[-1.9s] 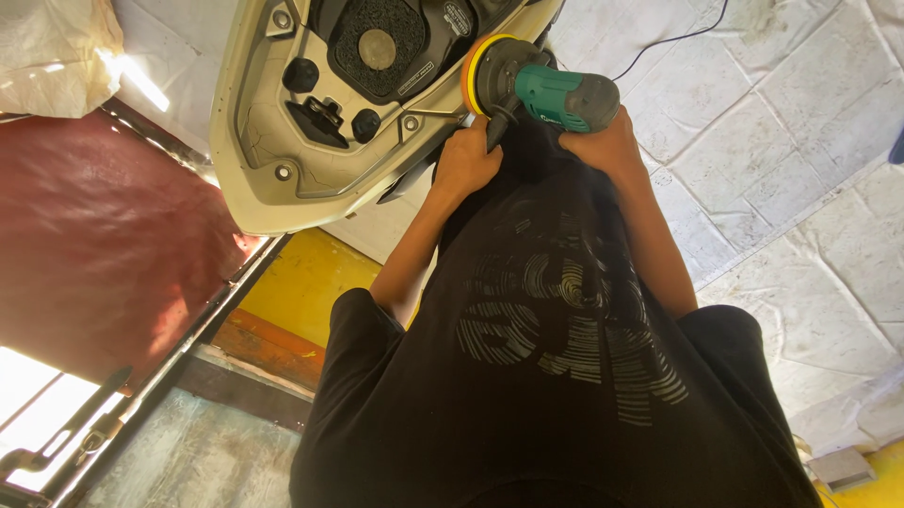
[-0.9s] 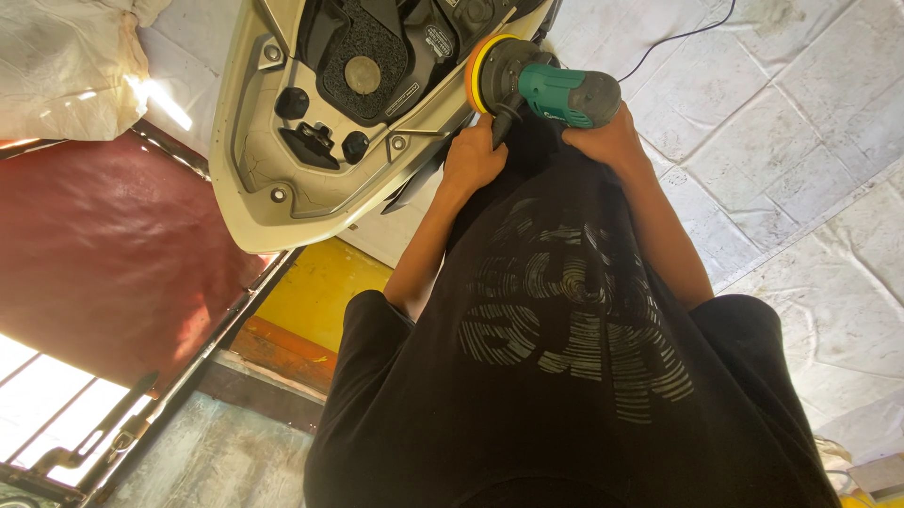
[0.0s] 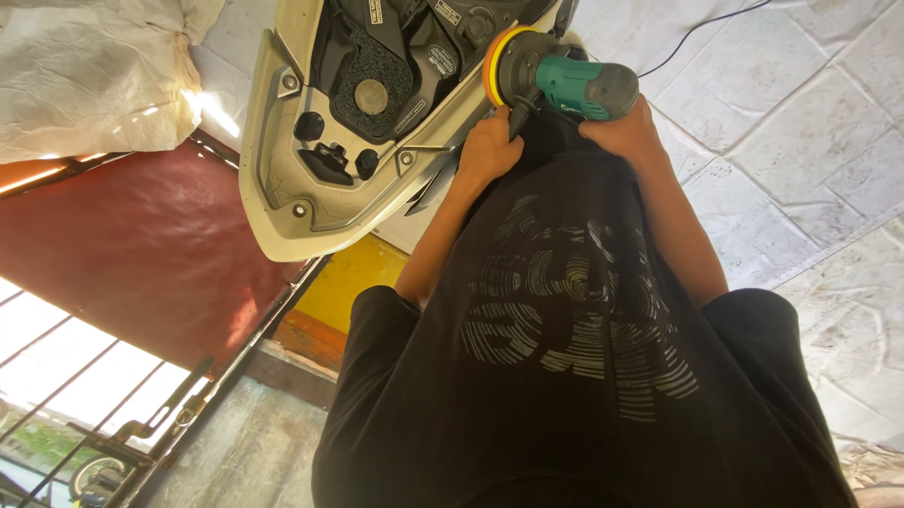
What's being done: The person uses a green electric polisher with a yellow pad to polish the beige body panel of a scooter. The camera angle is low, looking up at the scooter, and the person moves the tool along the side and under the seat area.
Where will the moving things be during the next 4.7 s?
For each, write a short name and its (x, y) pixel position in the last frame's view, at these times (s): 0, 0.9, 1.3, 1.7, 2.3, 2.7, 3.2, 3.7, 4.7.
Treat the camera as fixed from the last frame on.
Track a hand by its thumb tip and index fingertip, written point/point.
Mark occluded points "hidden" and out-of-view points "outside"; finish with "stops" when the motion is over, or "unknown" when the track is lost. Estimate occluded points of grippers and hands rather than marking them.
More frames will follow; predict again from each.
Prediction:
green electric polisher with yellow pad: (558, 79) (568, 54) (574, 46) (569, 33) (579, 43) (603, 40) (650, 84) (555, 148) (560, 150)
left hand: (511, 140)/(508, 119) (520, 118)/(516, 100) (526, 105)/(519, 86) (530, 85)/(521, 67) (536, 83)/(529, 69) (553, 82)/(546, 74) (585, 145)/(582, 127) (517, 210)/(510, 190) (523, 205)/(521, 189)
right hand: (589, 126)/(596, 97) (599, 105)/(607, 81) (599, 96)/(605, 65) (586, 85)/(594, 52) (593, 72)/(593, 59) (616, 63)/(618, 52) (649, 149)/(651, 141) (597, 199)/(610, 202) (595, 183)/(605, 190)

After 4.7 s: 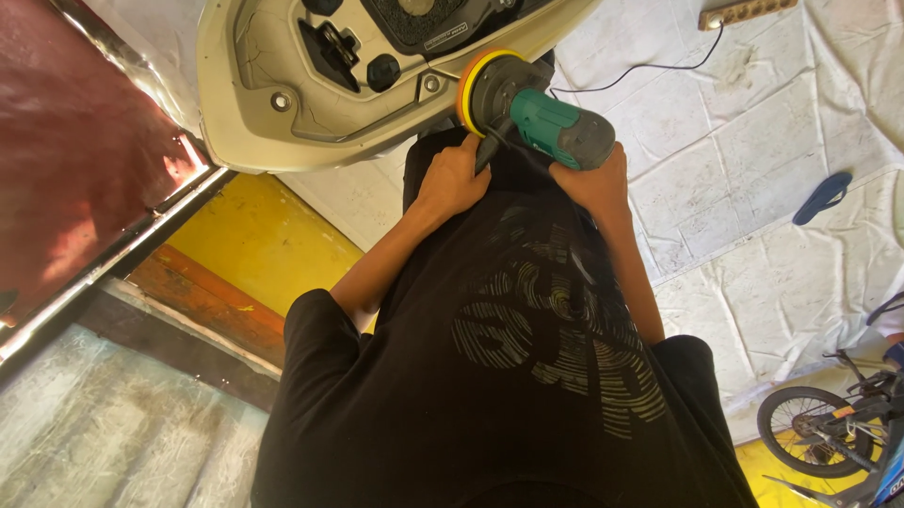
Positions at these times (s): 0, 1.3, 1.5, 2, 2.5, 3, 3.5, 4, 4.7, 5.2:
green electric polisher with yellow pad: (534, 113) (538, 95) (539, 95) (542, 95) (544, 95) (548, 88) (555, 89) (559, 86) (596, 110) (533, 169)
left hand: (480, 164)/(478, 146) (484, 147)/(483, 137) (485, 145)/(484, 133) (489, 146)/(488, 133) (497, 148)/(493, 133) (505, 142)/(497, 122) (513, 145)/(505, 130) (516, 137)/(509, 119) (530, 136)/(534, 112) (477, 215)/(476, 190)
right hand: (564, 158)/(573, 167) (569, 142)/(577, 149) (569, 142)/(577, 147) (571, 142)/(579, 145) (576, 137)/(581, 132) (577, 134)/(581, 129) (575, 136)/(579, 131) (574, 134)/(576, 130) (575, 180)/(578, 177) (525, 227)/(528, 224)

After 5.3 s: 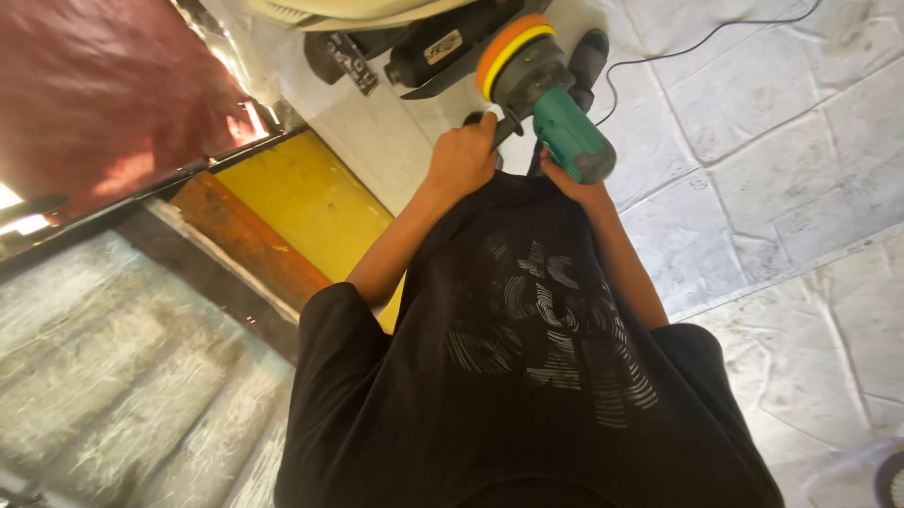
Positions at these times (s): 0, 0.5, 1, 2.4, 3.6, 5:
green electric polisher with yellow pad: (547, 100) (486, 98) (470, 59) (441, 52) (452, 55) (445, 59)
left hand: (488, 150)/(488, 126) (431, 141)/(426, 122) (399, 99)/(399, 76) (366, 59)/(378, 36) (370, 60)/(379, 40) (374, 56)/(389, 37)
right hand: (537, 161)/(540, 159) (500, 154)/(502, 153) (460, 115)/(462, 116) (379, 84)/(412, 107) (413, 92)/(424, 124) (404, 104)/(406, 102)

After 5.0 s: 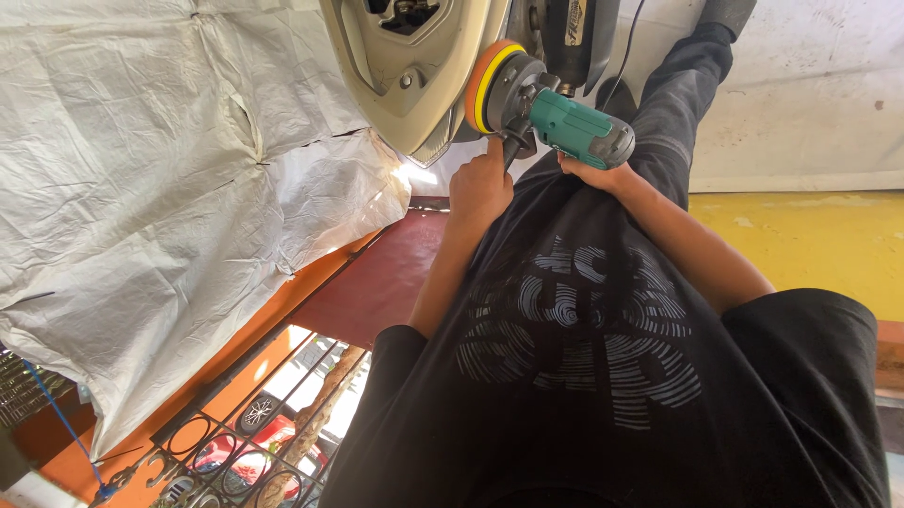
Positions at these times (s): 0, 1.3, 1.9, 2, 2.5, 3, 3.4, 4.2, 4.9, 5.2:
green electric polisher with yellow pad: (547, 110) (550, 98) (547, 95) (549, 92) (547, 90) (551, 91) (559, 77) stops
left hand: (497, 173)/(495, 152) (504, 157)/(499, 134) (505, 152)/(500, 132) (506, 153)/(500, 131) (505, 153)/(500, 126) (510, 144)/(502, 122) (516, 128)/(513, 118) stops
right hand: (559, 164)/(559, 161) (561, 160)/(557, 155) (561, 147)/(556, 142) (559, 147)/(556, 141) (560, 144)/(562, 142) (574, 123)/(565, 114) (549, 134)/(557, 113) (561, 135)/(557, 125) stops

